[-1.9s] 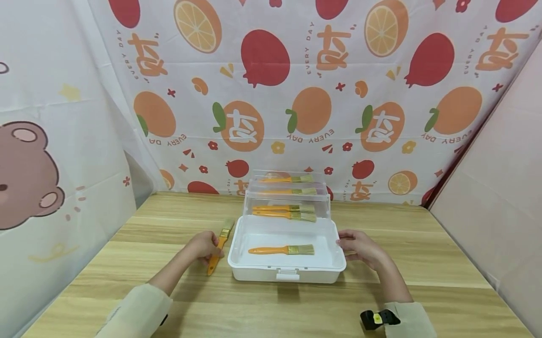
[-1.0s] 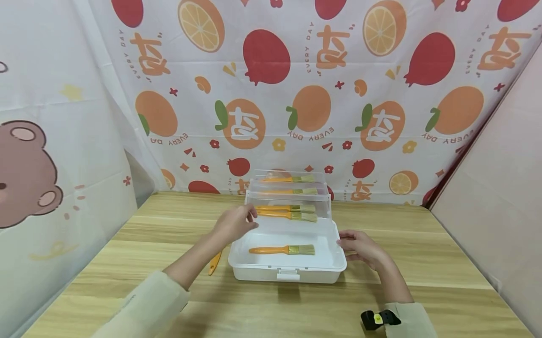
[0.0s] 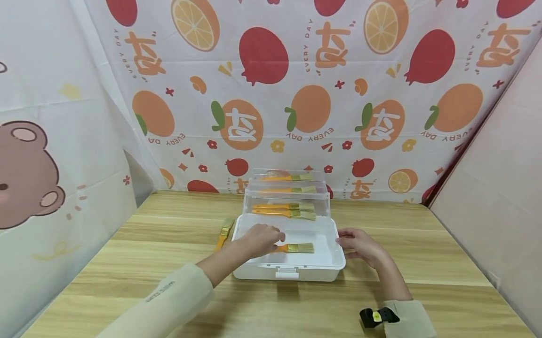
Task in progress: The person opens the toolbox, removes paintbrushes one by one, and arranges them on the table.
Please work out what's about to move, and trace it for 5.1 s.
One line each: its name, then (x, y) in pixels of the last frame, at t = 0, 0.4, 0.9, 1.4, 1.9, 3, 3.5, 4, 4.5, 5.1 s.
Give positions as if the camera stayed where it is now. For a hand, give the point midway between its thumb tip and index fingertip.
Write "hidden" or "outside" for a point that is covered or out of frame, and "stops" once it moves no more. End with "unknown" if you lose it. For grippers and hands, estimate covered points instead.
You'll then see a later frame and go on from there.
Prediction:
orange-handled paintbrush: (283, 248) (282, 249) (284, 251) (281, 246) (276, 243) (263, 233) (251, 228) (237, 228) (222, 224) (207, 227)
left hand: (265, 247) (259, 250) (261, 253) (257, 246) (250, 244) (236, 237) (223, 233) (210, 235) (196, 233) (190, 235)

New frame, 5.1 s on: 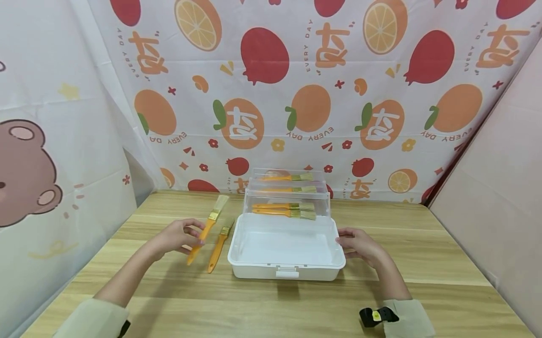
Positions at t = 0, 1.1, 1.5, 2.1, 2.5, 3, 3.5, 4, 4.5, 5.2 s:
orange-handled paintbrush: (207, 229) (208, 239) (208, 242) stops
left hand: (191, 238) (193, 243) (193, 245) (194, 245) (194, 246) (194, 237) (221, 209) (252, 205) (262, 215) (260, 216)

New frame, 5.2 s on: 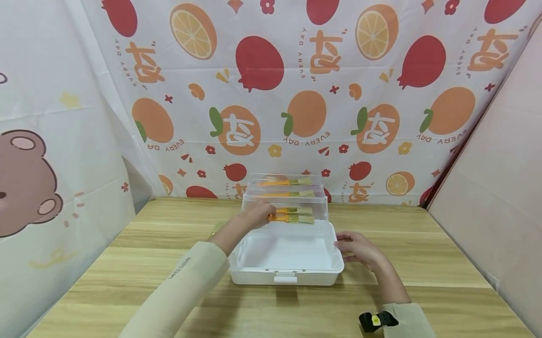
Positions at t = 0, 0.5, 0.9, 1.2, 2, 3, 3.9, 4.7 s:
orange-handled paintbrush: (284, 218) (285, 219) (283, 215) (283, 212) (279, 211) (263, 213) (235, 212) (207, 220)
left hand: (258, 221) (259, 222) (257, 219) (256, 215) (253, 213) (232, 218) (206, 221) (189, 230)

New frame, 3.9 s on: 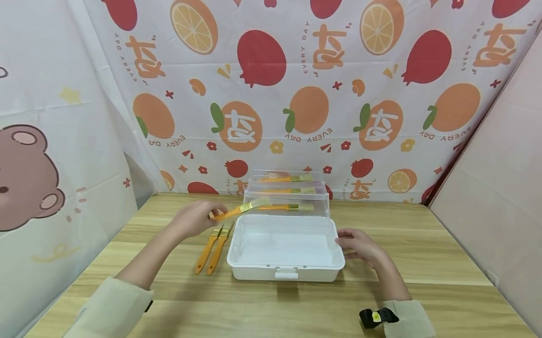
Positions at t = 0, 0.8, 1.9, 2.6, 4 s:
orange-handled paintbrush: (236, 211) (208, 219) (199, 242) (200, 244) (206, 237)
left hand: (206, 220) (190, 229) (180, 248) (181, 252) (199, 222)

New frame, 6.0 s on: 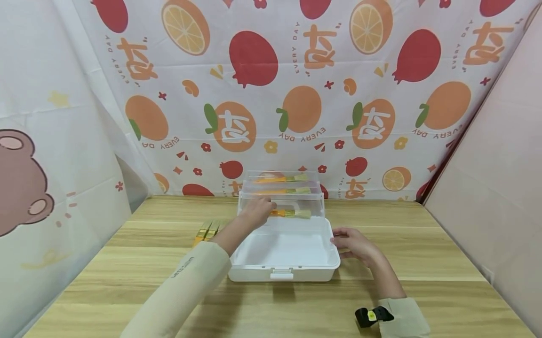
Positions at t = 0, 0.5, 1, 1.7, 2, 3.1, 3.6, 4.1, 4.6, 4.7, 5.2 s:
orange-handled paintbrush: (279, 213) (282, 216) (280, 209) (277, 206) (274, 206) (251, 213) (233, 202) (216, 208) (204, 211) (202, 212) (188, 220)
left hand: (259, 212) (260, 216) (258, 211) (254, 207) (250, 207) (224, 219) (207, 208) (190, 214) (179, 218) (177, 219) (169, 227)

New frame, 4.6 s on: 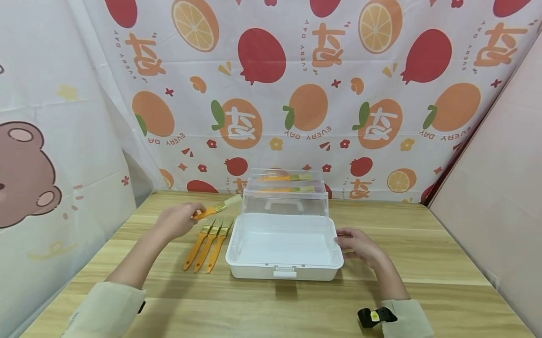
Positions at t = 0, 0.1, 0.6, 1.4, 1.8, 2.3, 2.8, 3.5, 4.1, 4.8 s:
orange-handled paintbrush: (212, 211) (209, 212) (195, 221) (189, 234) (189, 239) (188, 244) (188, 240) (188, 247) (188, 247) hidden
left hand: (185, 218) (184, 220) (175, 228) (173, 238) (172, 241) (171, 247) (174, 243) (171, 249) (189, 217) (242, 185)

